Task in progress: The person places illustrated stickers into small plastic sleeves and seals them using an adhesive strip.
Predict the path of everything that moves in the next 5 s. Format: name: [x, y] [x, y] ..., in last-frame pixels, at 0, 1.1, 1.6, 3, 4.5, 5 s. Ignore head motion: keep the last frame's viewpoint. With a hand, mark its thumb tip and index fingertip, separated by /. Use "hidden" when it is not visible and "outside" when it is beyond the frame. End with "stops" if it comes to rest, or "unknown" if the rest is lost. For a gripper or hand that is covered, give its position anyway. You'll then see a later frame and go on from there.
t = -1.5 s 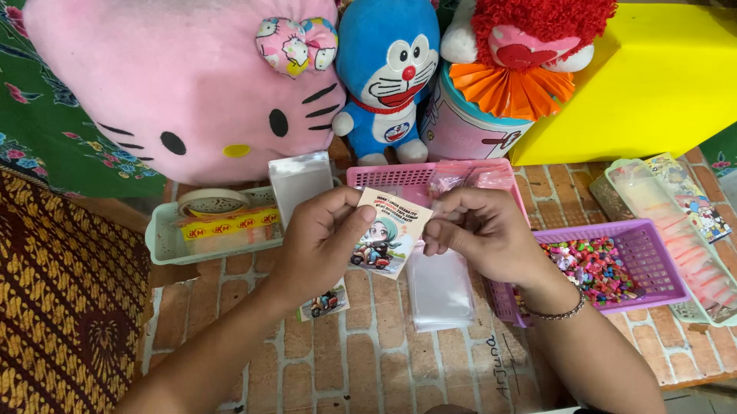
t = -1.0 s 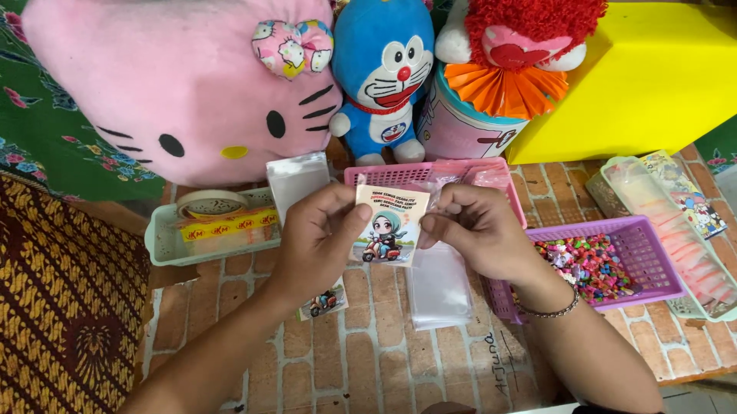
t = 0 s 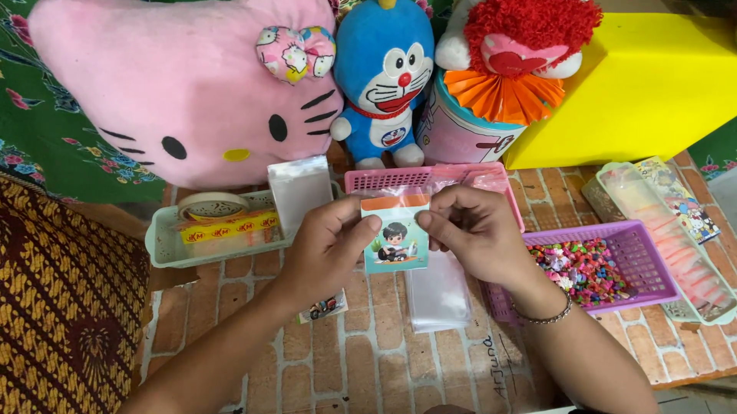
scooter-girl sticker in clear sleeve: [395, 233] [415, 231] [384, 228] [385, 192] [380, 219] [364, 220]
left hand: [378, 219]/[395, 221] [390, 238]/[400, 219] [373, 210]/[377, 243] [355, 192]/[354, 167] [394, 248]/[379, 224] [319, 258]/[324, 254]
right hand: [419, 217]/[425, 221] [429, 236]/[425, 231] [423, 216]/[424, 207] [413, 188]/[410, 189] [385, 212]/[385, 212] [369, 209]/[368, 209]

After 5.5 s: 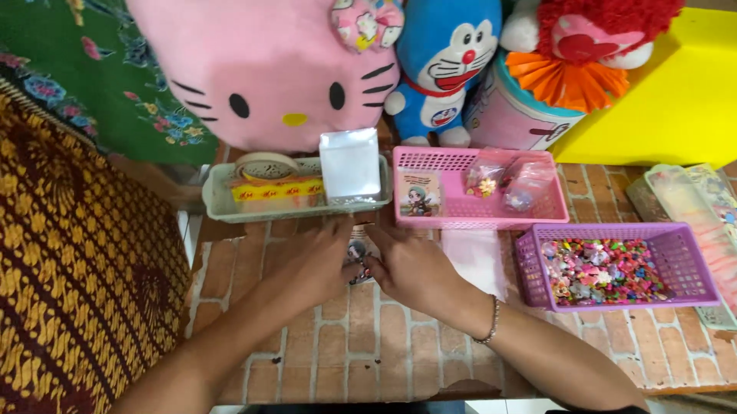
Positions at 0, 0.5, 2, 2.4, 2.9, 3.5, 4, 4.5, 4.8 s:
scooter-girl sticker with teal back: [360, 259] [359, 254] [390, 222] [388, 224] [419, 227] [412, 233] [420, 232] [419, 215] [432, 200]
left hand: [356, 265]/[350, 224] [352, 268]/[346, 229] [353, 229]/[354, 218] [380, 217]/[388, 222] [423, 193]/[424, 199] [416, 195]/[418, 204] [414, 195]/[412, 207] [408, 177]/[408, 172] [435, 212]/[441, 193]
right hand: [368, 261]/[363, 230] [368, 263]/[365, 217] [411, 207]/[414, 211] [414, 207]/[416, 211] [437, 205]/[437, 198] [426, 204]/[427, 205] [448, 199]/[447, 206] [440, 207]/[441, 211] [438, 213]/[432, 204]

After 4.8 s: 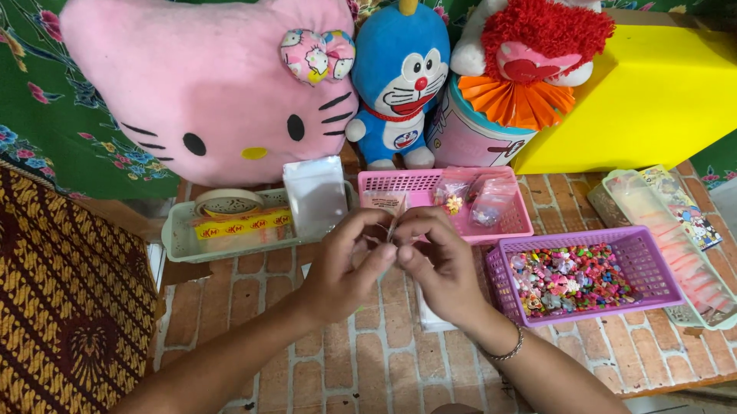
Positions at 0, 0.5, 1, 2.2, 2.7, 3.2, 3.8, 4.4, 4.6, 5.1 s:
scooter-girl sticker with teal back: [393, 233] [394, 249] [392, 267] [384, 266] [387, 267] [386, 258] [394, 267] [386, 275] stops
left hand: [396, 246]/[403, 224] [378, 227]/[383, 238] [388, 232]/[393, 241] [391, 247]/[396, 225] [395, 245]/[397, 225] [388, 227]/[393, 234] [390, 236]/[392, 242] [384, 236]/[384, 246] [379, 233]/[379, 244] [376, 229]/[375, 241]
right hand: [401, 244]/[396, 234] [407, 224]/[418, 209] [392, 237]/[395, 238] [397, 246]/[397, 226] [407, 236]/[400, 227] [415, 223]/[402, 224] [395, 243]/[395, 241] [400, 242]/[404, 248] [405, 240]/[410, 247] [409, 237]/[411, 246]

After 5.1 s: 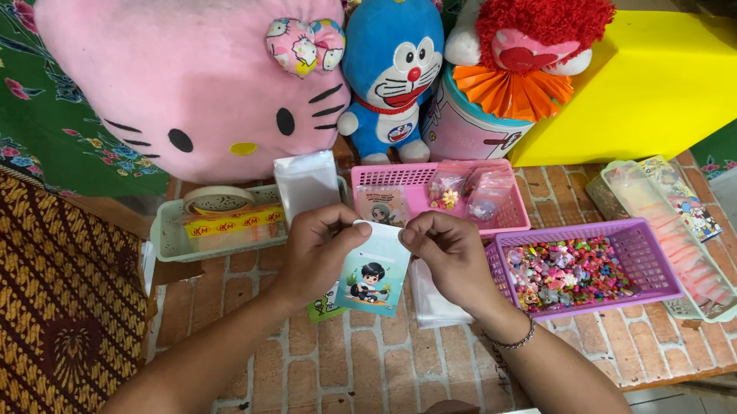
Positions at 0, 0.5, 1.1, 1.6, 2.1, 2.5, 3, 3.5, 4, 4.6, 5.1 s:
scooter-girl sticker with teal back: [374, 269] [381, 257] [380, 247] [381, 257] [378, 257] [398, 247] [387, 243] [388, 210] [378, 213] [381, 244] [386, 236]
left hand: [369, 226]/[368, 238] [361, 216]/[367, 227] [382, 231]/[384, 214] [386, 238]/[388, 220] [376, 222]/[378, 224] [389, 245]/[392, 218] [376, 219]/[385, 215] [378, 235]/[373, 224] [362, 232]/[363, 243] [365, 247]/[374, 245] [360, 241]/[370, 254]
right hand: [403, 233]/[405, 242] [420, 220]/[414, 234] [410, 232]/[412, 194] [409, 231]/[408, 224] [396, 237]/[398, 234] [403, 240]/[404, 231] [410, 226]/[411, 225] [405, 229]/[408, 242] [395, 240]/[399, 231] [384, 266]/[383, 257] [416, 234]/[418, 243]

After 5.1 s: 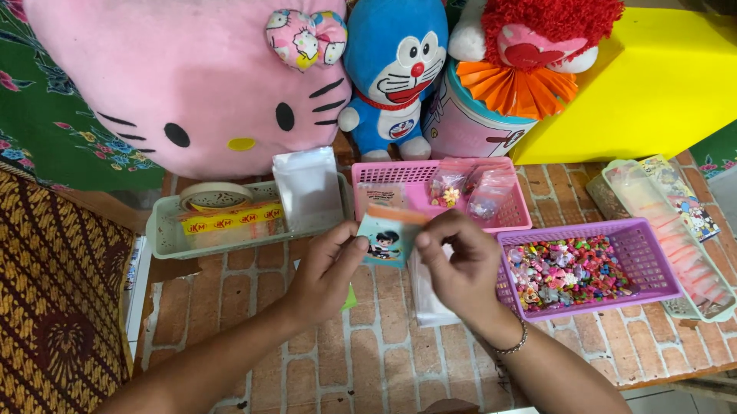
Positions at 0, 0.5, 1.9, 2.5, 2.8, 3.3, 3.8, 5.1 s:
scooter-girl sticker with teal back: [388, 236] [381, 264] [377, 267] [378, 265] [389, 276] [375, 274] [379, 254] [384, 261]
left hand: [361, 240]/[372, 254] [379, 229]/[384, 242] [374, 231]/[375, 251] [371, 231]/[375, 250] [389, 240]/[391, 257] [369, 239]/[375, 253] [360, 235]/[350, 212] [377, 237]/[393, 248]
right hand: [420, 234]/[421, 244] [396, 238]/[396, 238] [400, 239]/[400, 245] [401, 239]/[401, 229] [397, 246]/[401, 250] [399, 245]/[402, 248] [409, 239]/[409, 242] [412, 229]/[412, 232]

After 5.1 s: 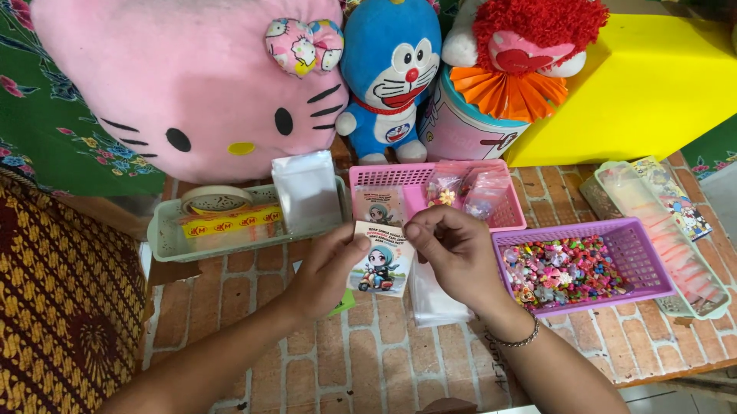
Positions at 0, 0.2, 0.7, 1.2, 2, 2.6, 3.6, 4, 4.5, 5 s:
scooter-girl sticker with teal back: [381, 259] [381, 258] [413, 247] [405, 251] [398, 244] [371, 261] [396, 225] [393, 239] [420, 216] [398, 229]
clear plastic sleeve: hidden hidden [449, 291] [449, 291] [449, 285] [368, 256] [355, 255] [366, 265] [371, 259] [379, 273]
left hand: [374, 236]/[390, 246] [378, 229]/[381, 236] [410, 226]/[412, 232] [395, 230]/[398, 235] [394, 222]/[398, 224] [356, 245]/[368, 231] [346, 243]/[357, 242] [364, 255]/[365, 249] [361, 253]/[364, 248] [369, 259]/[372, 257]
right hand: [407, 228]/[408, 230] [404, 231]/[403, 231] [447, 234]/[445, 227] [445, 268]/[446, 264] [448, 277]/[443, 266] [370, 266]/[380, 223] [415, 231]/[421, 233] [414, 229]/[415, 221] [448, 214]/[450, 208] [425, 224]/[426, 219]

